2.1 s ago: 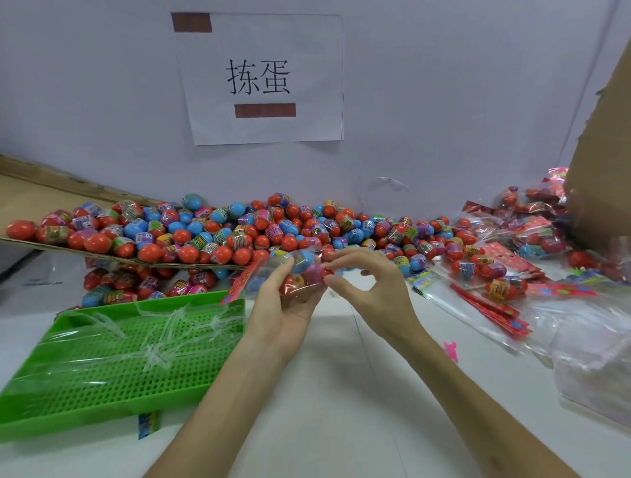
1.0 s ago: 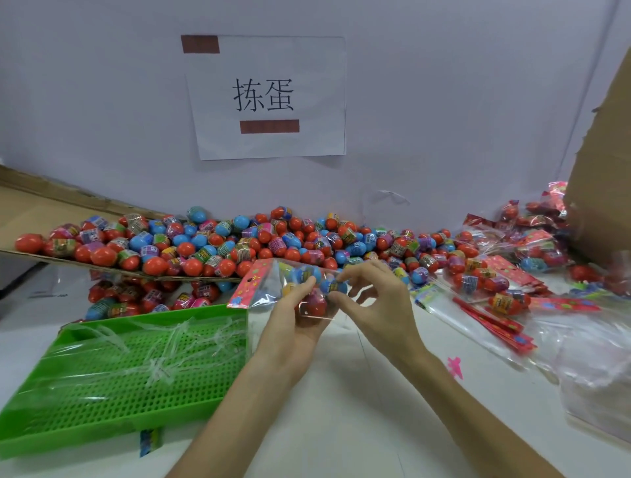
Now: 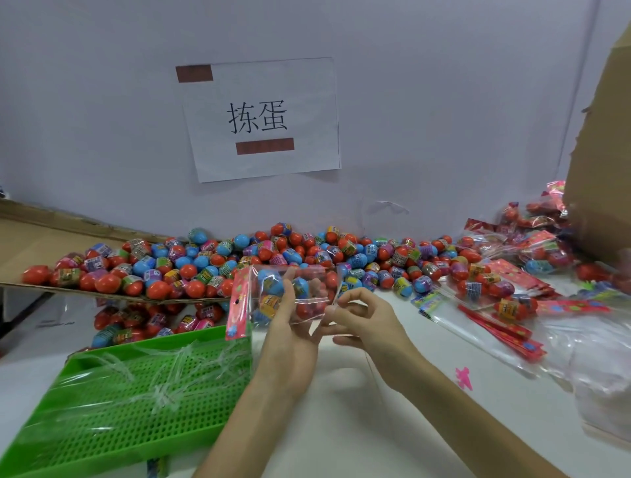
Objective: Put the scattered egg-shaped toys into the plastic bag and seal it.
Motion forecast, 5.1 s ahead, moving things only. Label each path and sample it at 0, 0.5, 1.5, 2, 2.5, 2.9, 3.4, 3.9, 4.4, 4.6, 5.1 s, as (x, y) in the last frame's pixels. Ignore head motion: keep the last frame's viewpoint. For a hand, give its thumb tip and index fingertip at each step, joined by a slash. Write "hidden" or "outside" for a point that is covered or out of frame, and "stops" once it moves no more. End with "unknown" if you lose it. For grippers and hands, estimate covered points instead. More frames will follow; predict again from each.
clear red-header bag filled with toy eggs: (284, 298) (290, 293) (343, 283) (372, 288) (359, 324) (353, 321) (351, 327) (352, 325) (339, 319) (352, 324) (353, 352)
left hand: (294, 282)/(309, 269) (315, 292)/(323, 288) (372, 337)/(349, 291) (335, 293)/(341, 291) (363, 312)/(353, 287) (361, 312)/(353, 290) (345, 311)/(352, 288) (341, 293)/(344, 287) (307, 286)/(318, 283) (314, 293)/(323, 291) (326, 298)/(337, 288)
right hand: (323, 309)/(336, 305) (380, 258)/(387, 265) (389, 262)/(399, 262) (402, 256)/(416, 249) (366, 274)/(368, 258) (360, 274)/(361, 276) (347, 302)/(355, 297) (353, 282)/(353, 284) (357, 279)/(357, 285) (361, 275)/(361, 281) (342, 292)/(343, 282)

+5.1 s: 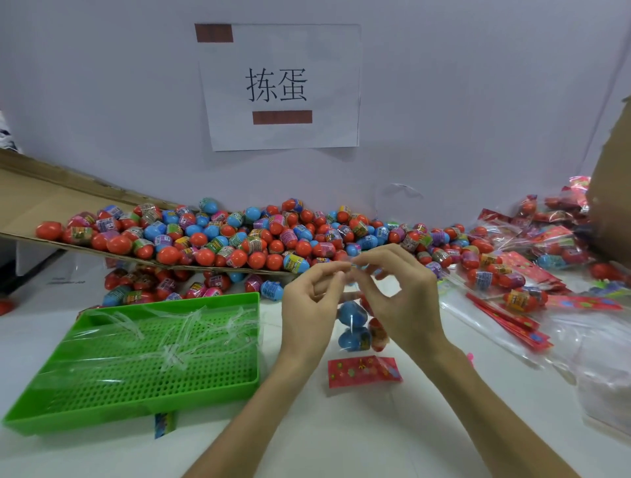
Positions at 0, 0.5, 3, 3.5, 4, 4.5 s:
clear red-header bag filled with toy eggs: (361, 329) (359, 336) (364, 338) (350, 313) (341, 314) (352, 306)
left hand: (337, 274)/(349, 265) (346, 282)/(364, 270) (331, 297)/(339, 289) (317, 277)/(327, 272) (307, 271)/(316, 267) (366, 281)/(355, 267)
right hand: (354, 269)/(356, 259) (357, 273)/(356, 270) (328, 258)/(308, 249) (364, 275)/(362, 276) (348, 276)/(350, 274) (372, 262)/(363, 258)

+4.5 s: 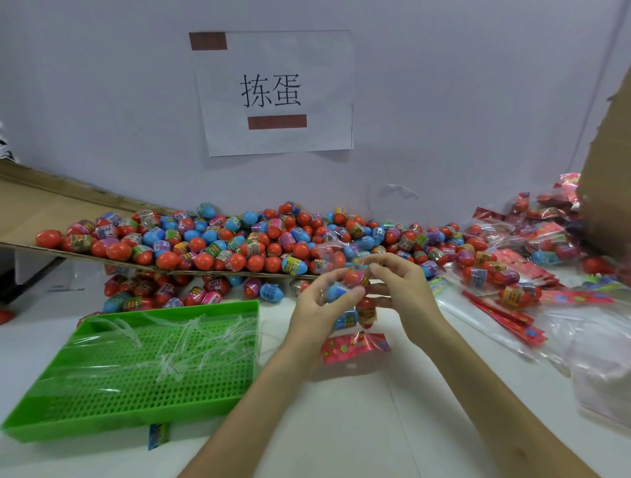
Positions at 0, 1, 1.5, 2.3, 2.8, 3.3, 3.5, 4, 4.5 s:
clear red-header bag filled with toy eggs: (350, 306) (354, 310) (351, 299) (356, 296) (358, 297) (362, 302) (366, 302) (363, 291) (362, 281)
left hand: (363, 281)/(352, 268) (346, 267)/(343, 263) (338, 273)/(345, 257) (335, 263)/(346, 246) (336, 269)/(349, 250) (331, 279)/(330, 291) (335, 277)/(331, 288) (349, 278)/(349, 270) (336, 270)/(346, 253)
right hand: (369, 262)/(360, 259) (359, 270)/(358, 265) (357, 264)/(348, 251) (373, 259)/(359, 255) (376, 256)/(361, 253) (378, 263)/(386, 277) (381, 266)/(387, 275) (380, 262)/(386, 268) (383, 256)/(379, 261)

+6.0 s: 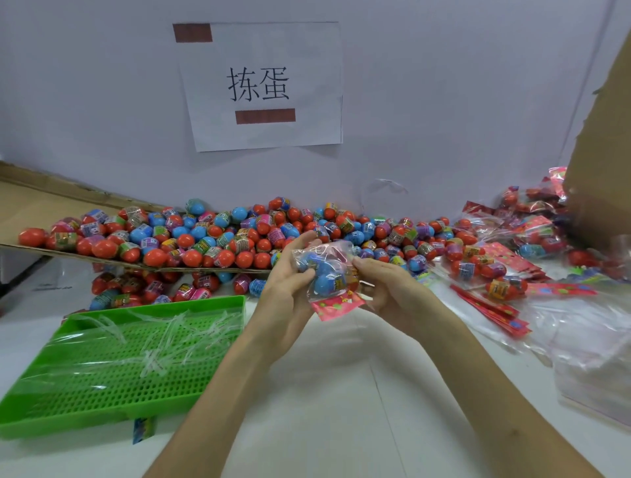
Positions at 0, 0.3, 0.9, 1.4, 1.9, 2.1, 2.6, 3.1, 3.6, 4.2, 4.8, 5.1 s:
clear red-header bag filled with toy eggs: (331, 276) (339, 271) (340, 272) (332, 268) (340, 273) (338, 271) (337, 272) (350, 292) (342, 307) (340, 304) (488, 133) hidden
left hand: (316, 271)/(318, 236) (329, 269)/(333, 265) (322, 268)/(331, 261) (317, 269)/(321, 264) (320, 273)/(324, 265) (317, 270)/(321, 262) (319, 278)/(318, 269) (338, 273)/(336, 263) (324, 280)/(327, 274) (319, 278)/(322, 283) (286, 260)/(308, 264) (297, 269)/(316, 270)
right hand: (349, 261)/(342, 267) (364, 249)/(345, 252) (358, 259)/(338, 255) (359, 240)/(348, 251) (345, 257)/(338, 260) (351, 253)/(337, 253) (357, 251)/(347, 256) (346, 265)/(342, 269) (344, 247)/(331, 266) (330, 278)/(326, 275) (494, 215)/(485, 202) (417, 252)/(402, 246)

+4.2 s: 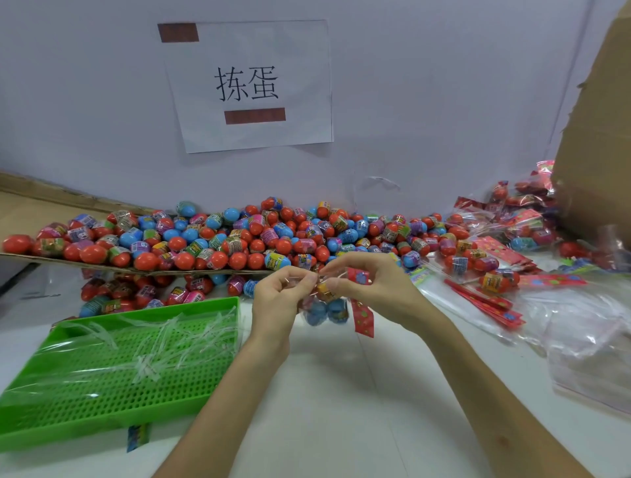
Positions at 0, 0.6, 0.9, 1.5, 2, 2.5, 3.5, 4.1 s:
clear red-header bag filled with toy eggs: (335, 302) (477, 128) hidden hidden hidden hidden hidden hidden
clear plastic bag with red header: hidden hidden hidden hidden hidden (487, 313) (364, 285) (303, 271)
clear plastic bag with blue-green header: (454, 304) (454, 304) (454, 304) (454, 304) (454, 304) (449, 299) (398, 270) (388, 278)
left hand: (313, 277)/(317, 281) (280, 260)/(302, 264) (292, 269)/(310, 269) (313, 285)/(320, 275) (315, 289)/(326, 282) (318, 291)/(330, 285) (318, 275)/(346, 288) (306, 281)/(317, 281)
right hand: (325, 277)/(321, 273) (485, 208)/(476, 196) (411, 248)/(396, 243) (408, 282)/(408, 271) (407, 277)/(418, 273) (424, 264)/(422, 263) (324, 290)/(329, 306) (394, 277)/(392, 269)

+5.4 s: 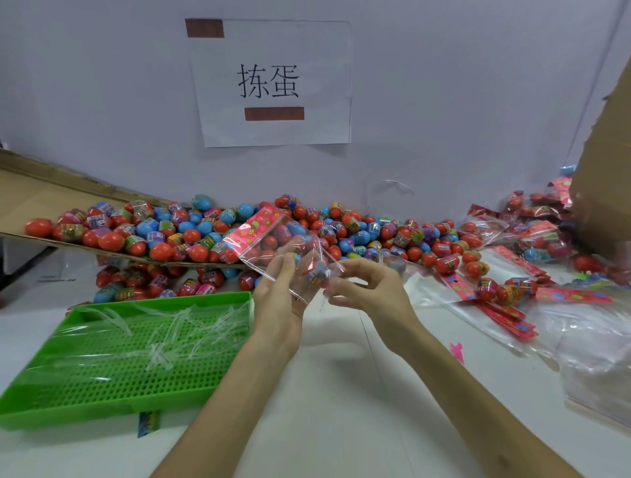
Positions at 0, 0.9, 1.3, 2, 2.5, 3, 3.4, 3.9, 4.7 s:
clear plastic bag with red header: (284, 251) (301, 259) (307, 266) (299, 267) (298, 263) (294, 260) (291, 262) stops
blue toy egg with yellow label: (396, 270) (396, 270) (396, 270) (396, 270) (390, 286) (385, 298) (365, 342) stops
red toy egg: hidden hidden hidden hidden (378, 274) (380, 257) (333, 275) (316, 270) (303, 263)
blue toy egg with purple label: hidden hidden hidden hidden hidden (394, 279) (357, 301) (357, 280) (313, 280)
left hand: (290, 255)/(300, 243) (300, 259)/(301, 246) (305, 257)/(312, 258) (300, 257)/(304, 256) (298, 255)/(304, 256) (294, 252)/(300, 254) (290, 256)/(297, 256) (317, 266)/(323, 268) (302, 262)/(310, 264)
right hand: (327, 278)/(328, 268) (327, 280)/(326, 273) (330, 289)/(322, 304) (368, 273)/(401, 243) (379, 267)/(380, 243) (376, 247)/(375, 252) (331, 277)/(329, 271) (324, 271)/(327, 254) (314, 288)/(321, 271)

